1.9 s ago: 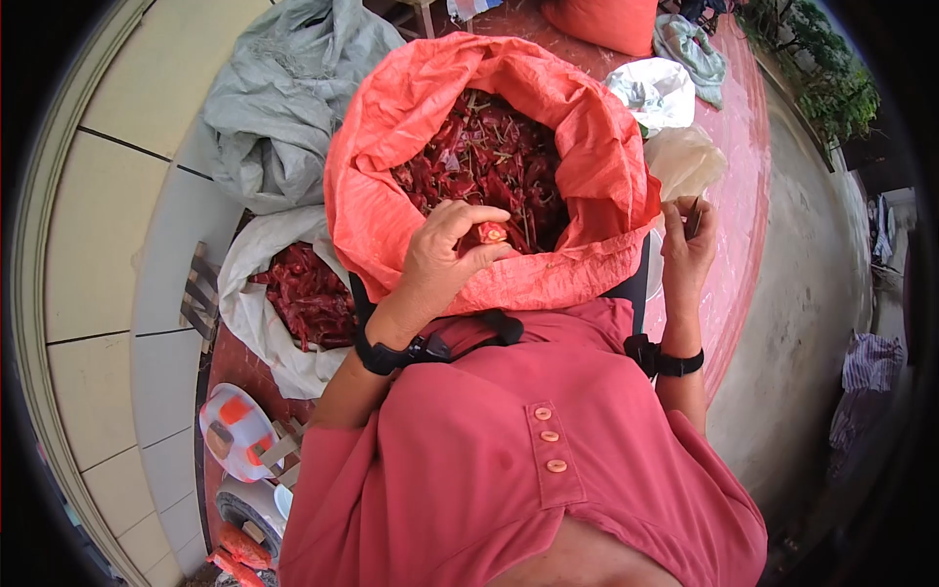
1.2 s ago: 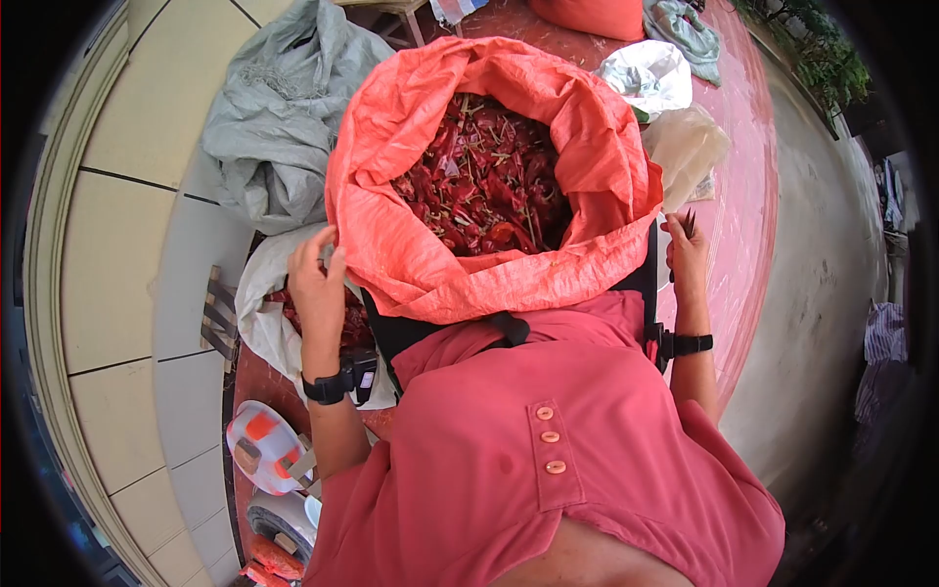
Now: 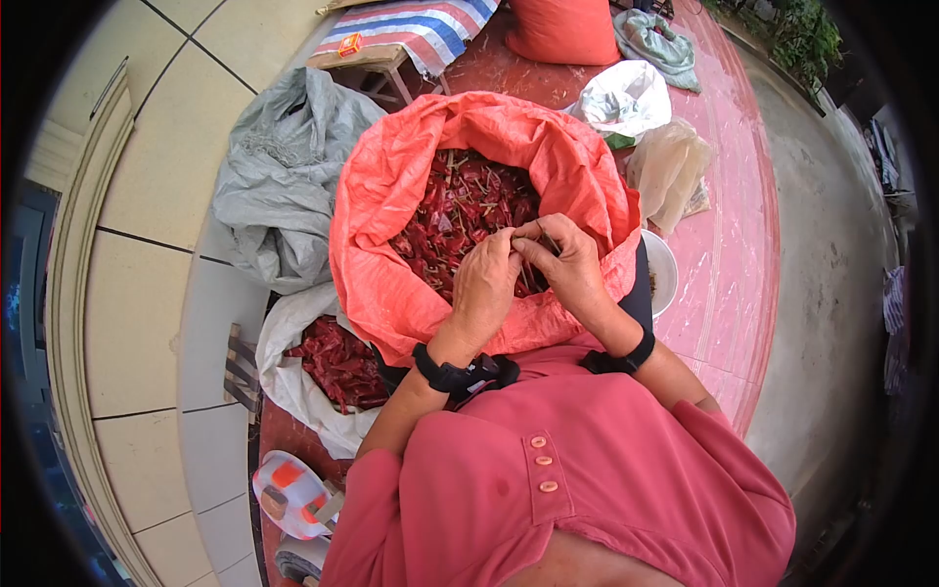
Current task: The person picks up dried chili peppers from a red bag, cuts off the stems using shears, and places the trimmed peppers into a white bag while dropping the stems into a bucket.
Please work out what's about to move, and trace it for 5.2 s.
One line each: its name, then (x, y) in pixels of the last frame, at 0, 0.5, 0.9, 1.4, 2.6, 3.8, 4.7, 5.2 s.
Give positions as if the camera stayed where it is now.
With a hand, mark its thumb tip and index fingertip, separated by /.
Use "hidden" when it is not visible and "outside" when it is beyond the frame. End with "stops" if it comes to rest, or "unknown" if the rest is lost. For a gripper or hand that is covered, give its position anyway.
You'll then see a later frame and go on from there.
small metal shears: (549, 244) (549, 239) (524, 242) (521, 252) (660, 250) (626, 279) (538, 265) (536, 282)
dried red chili pepper: (514, 247) (517, 262) (503, 267) (486, 274) (281, 369) hidden hidden hidden
left hand: (517, 250)/(507, 236) (518, 270)/(507, 272) (501, 275)/(493, 279) (490, 279)/(480, 284) (285, 364)/(283, 357) (499, 227)/(497, 206) (519, 286)/(509, 251) (518, 298)/(511, 301)
right hand: (523, 245)/(523, 234) (521, 246)/(526, 250) (506, 248)/(506, 252) (496, 263)/(497, 266) (653, 247)/(655, 239) (611, 278)/(612, 289) (510, 273)/(513, 271) (515, 286)/(520, 282)

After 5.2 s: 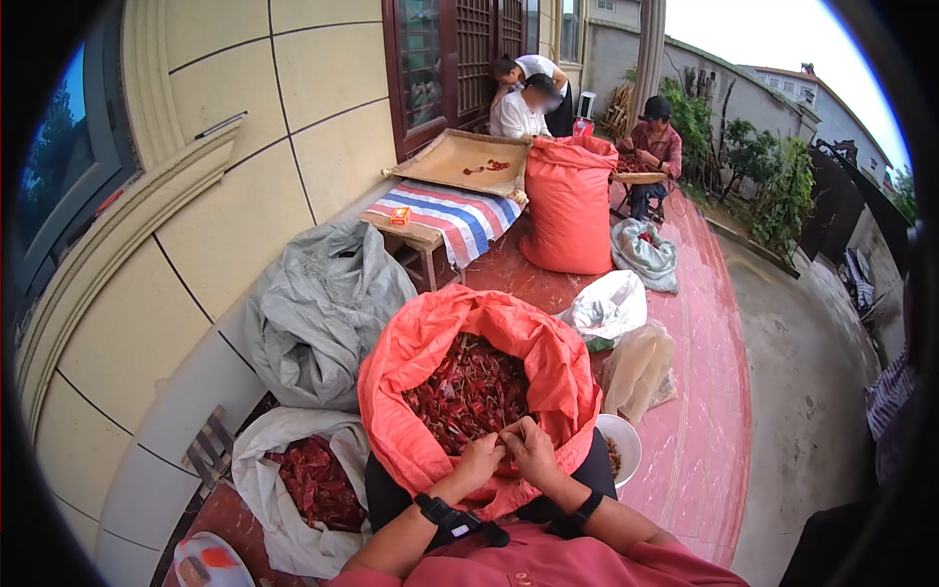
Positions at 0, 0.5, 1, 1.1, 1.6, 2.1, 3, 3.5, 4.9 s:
small metal shears: (521, 434) (521, 438) (521, 452) (522, 457) (631, 424) (595, 441) (575, 445) (576, 446) (538, 435)
dried red chili pepper: (500, 443) (496, 447) (505, 447) (489, 444) (373, 448) hidden hidden hidden hidden
left hand: (505, 447)/(498, 449) (500, 452)/(492, 455) (501, 443)/(494, 444) (500, 441)/(491, 443) (378, 458)/(367, 430) (320, 481)/(313, 461) (427, 391)/(428, 391) (420, 408)/(431, 380) (506, 439)/(495, 412)
right hand: (505, 435)/(509, 434) (502, 437)/(502, 442) (515, 448)/(515, 444) (517, 445)/(517, 442) (618, 421)/(622, 419) (582, 437)/(582, 444) (565, 446)/(561, 454) (566, 447)/(562, 454) (514, 436)/(524, 434)

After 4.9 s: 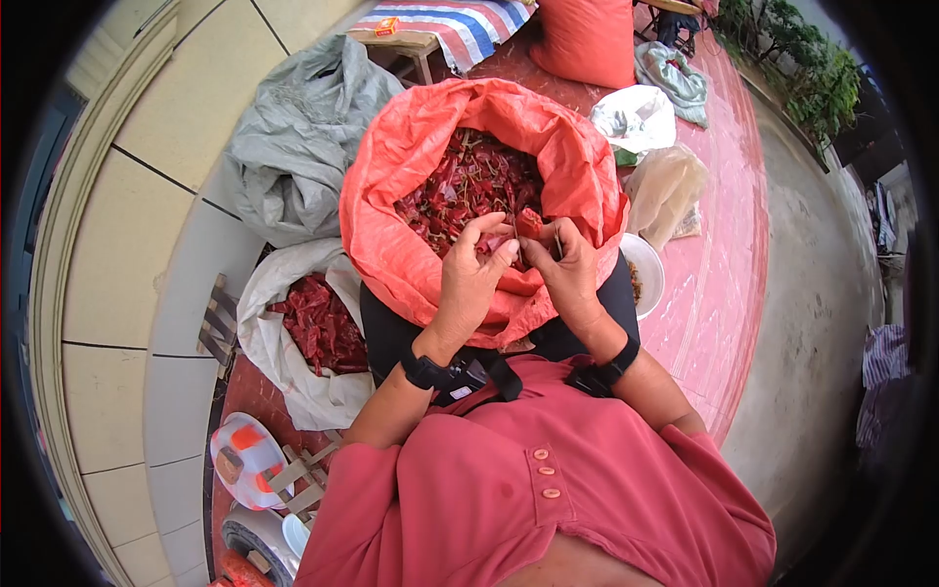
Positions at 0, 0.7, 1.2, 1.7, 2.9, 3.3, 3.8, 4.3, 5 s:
small metal shears: (556, 245) (534, 260) (527, 257) (527, 260) (532, 277) (532, 285) (534, 300) (596, 245) (559, 289)
dried red chili pepper: (506, 235) (497, 247) (496, 248) (497, 258) (503, 282) (503, 291) (506, 312) (513, 317) (508, 302)
left hand: (515, 247)/(500, 212) (502, 258)/(501, 228) (497, 264)/(491, 224) (499, 268)/(499, 238) (503, 281)/(506, 277) (497, 293)/(501, 274) (506, 304)/(512, 300) (517, 313)/(530, 311) (507, 297)/(507, 291)
right hand: (526, 244)/(539, 242) (527, 284)/(533, 252) (531, 274)/(541, 251) (529, 277)/(542, 258) (533, 294)/(548, 282) (541, 301)/(555, 284) (535, 315)/(538, 298) (592, 252)/(586, 255) (528, 298)/(530, 291)

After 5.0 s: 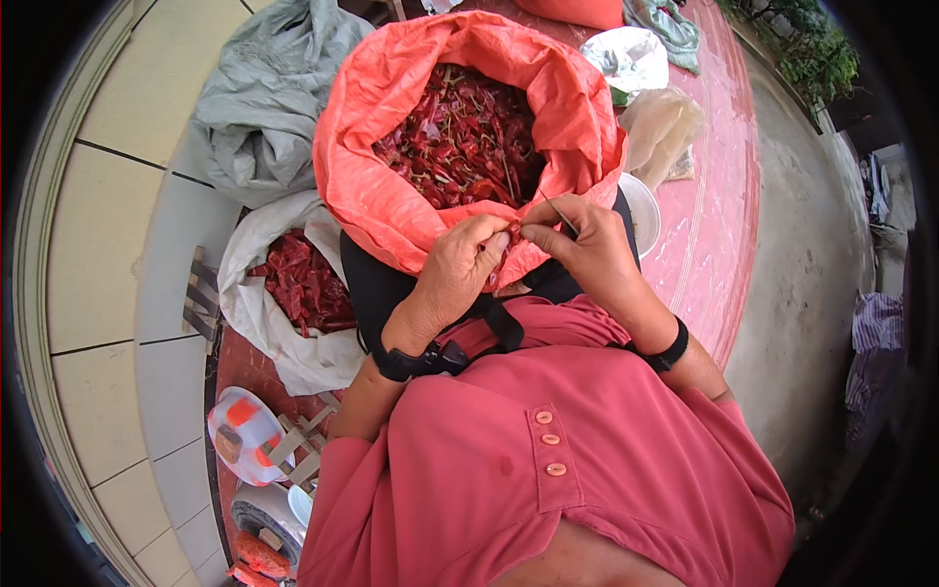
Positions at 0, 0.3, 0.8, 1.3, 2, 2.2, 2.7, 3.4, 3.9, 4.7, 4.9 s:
small metal shears: (565, 223) (551, 226) (559, 223) (578, 165) (528, 198) (532, 204) (534, 212) (626, 152) (570, 225) (543, 236) (575, 214)
dried red chili pepper: (508, 239) (509, 242) (514, 245) (513, 201) (487, 202) (489, 207) (497, 218) (496, 221) (506, 221) (506, 237) (507, 235)
left hand: (507, 233)/(506, 228) (509, 234)/(507, 227) (513, 225)/(511, 227) (505, 194)/(515, 190) (479, 197)/(481, 188) (487, 202)/(487, 194) (497, 208)/(491, 208) (490, 217)/(493, 213) (497, 226)/(498, 213) (512, 235)/(507, 229) (509, 233)/(509, 230)
right hand: (531, 234)/(532, 226) (528, 240)/(532, 231) (531, 237)/(533, 226) (574, 168)/(571, 180) (521, 214)/(536, 200) (521, 220)/(537, 207) (521, 217)/(532, 209) (630, 143)/(611, 141) (528, 222)/(533, 203) (524, 235)/(534, 224) (531, 228)/(534, 226)

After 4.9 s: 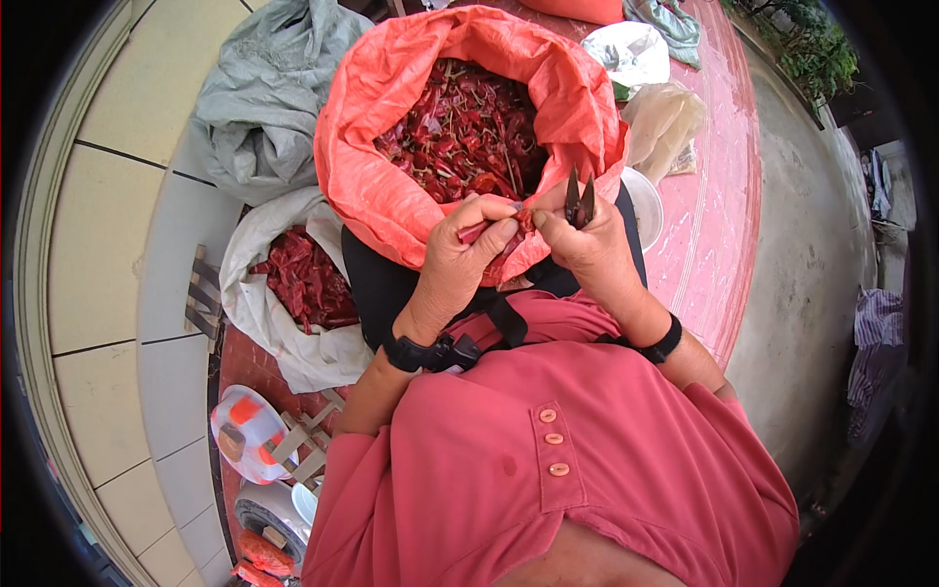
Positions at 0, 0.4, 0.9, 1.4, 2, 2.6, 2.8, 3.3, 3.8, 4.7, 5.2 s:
small metal shears: (580, 204) (576, 198) (599, 184) (584, 209) (630, 193) (657, 184) (633, 189) (611, 194) (621, 195) (492, 181) (497, 186)
dried red chili pepper: (511, 226) (504, 235) (512, 217) (511, 235) (399, 180) (287, 223) (252, 273) hidden hidden hidden hidden
left hand: (513, 224)/(512, 221) (520, 228)/(523, 226) (507, 214)/(508, 211) (513, 228)/(510, 220) (377, 173)/(406, 159) (285, 213)/(289, 206) (232, 279)/(239, 267) (362, 187)/(368, 175) (432, 207)/(433, 195) (452, 201)/(453, 189) (449, 200)/(448, 198)
right hand: (535, 219)/(538, 216) (538, 207)/(536, 206) (574, 189)/(569, 193) (561, 190)/(567, 189) (652, 191)/(655, 190) (645, 175)/(636, 191) (622, 180)/(612, 193) (597, 191)/(593, 199) (607, 191)/(603, 197) (472, 197)/(476, 178) (474, 199)/(474, 191)

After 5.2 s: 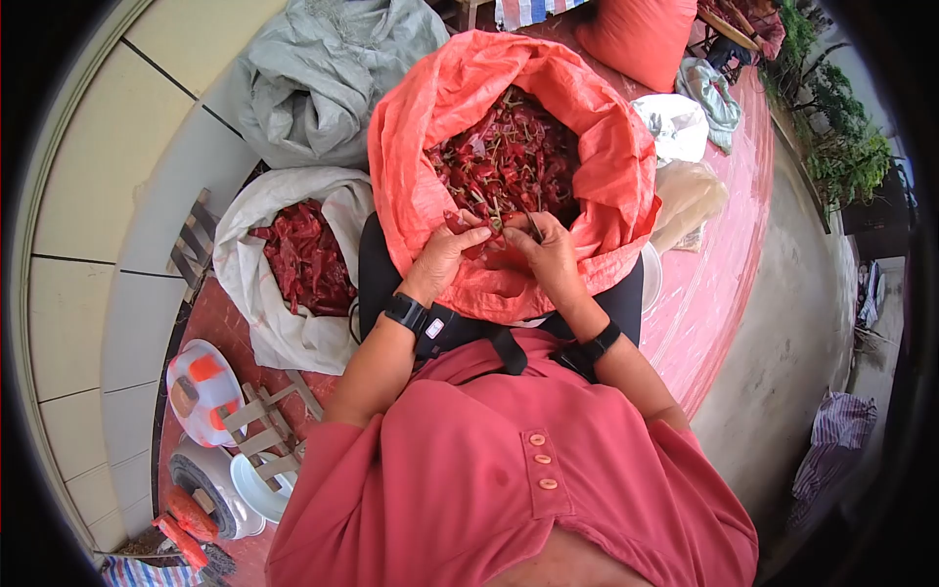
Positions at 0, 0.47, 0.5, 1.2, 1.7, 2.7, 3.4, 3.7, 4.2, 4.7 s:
small metal shears: (534, 229) (524, 232) (520, 234) (532, 243) (537, 234) (693, 278) (540, 230) (565, 227) (550, 240) (644, 232)
dried red chili pepper: (472, 230) (476, 233) (477, 234) (479, 241) (486, 244) (466, 229) (473, 232) (497, 230) (507, 249) (506, 259)
long pale chili stem: hidden hidden hidden hidden hidden hidden hidden (519, 192) (508, 206) (629, 181)
left hand: (487, 230)/(485, 227) (488, 228)/(493, 226) (489, 226)/(495, 225) (486, 250)/(488, 250) (500, 253)/(500, 249) (443, 207)/(468, 197) (441, 200)/(481, 197) (473, 216)/(461, 195) (515, 261)/(503, 242) (521, 256)/(521, 241)
right hand: (509, 235)/(510, 227) (505, 235)/(507, 227) (506, 236)/(507, 227) (512, 238)/(512, 242) (508, 237)/(511, 241) (681, 269)/(682, 270) (499, 245)/(505, 231) (525, 234)/(535, 236) (523, 242)/(532, 241) (619, 218)/(612, 219)

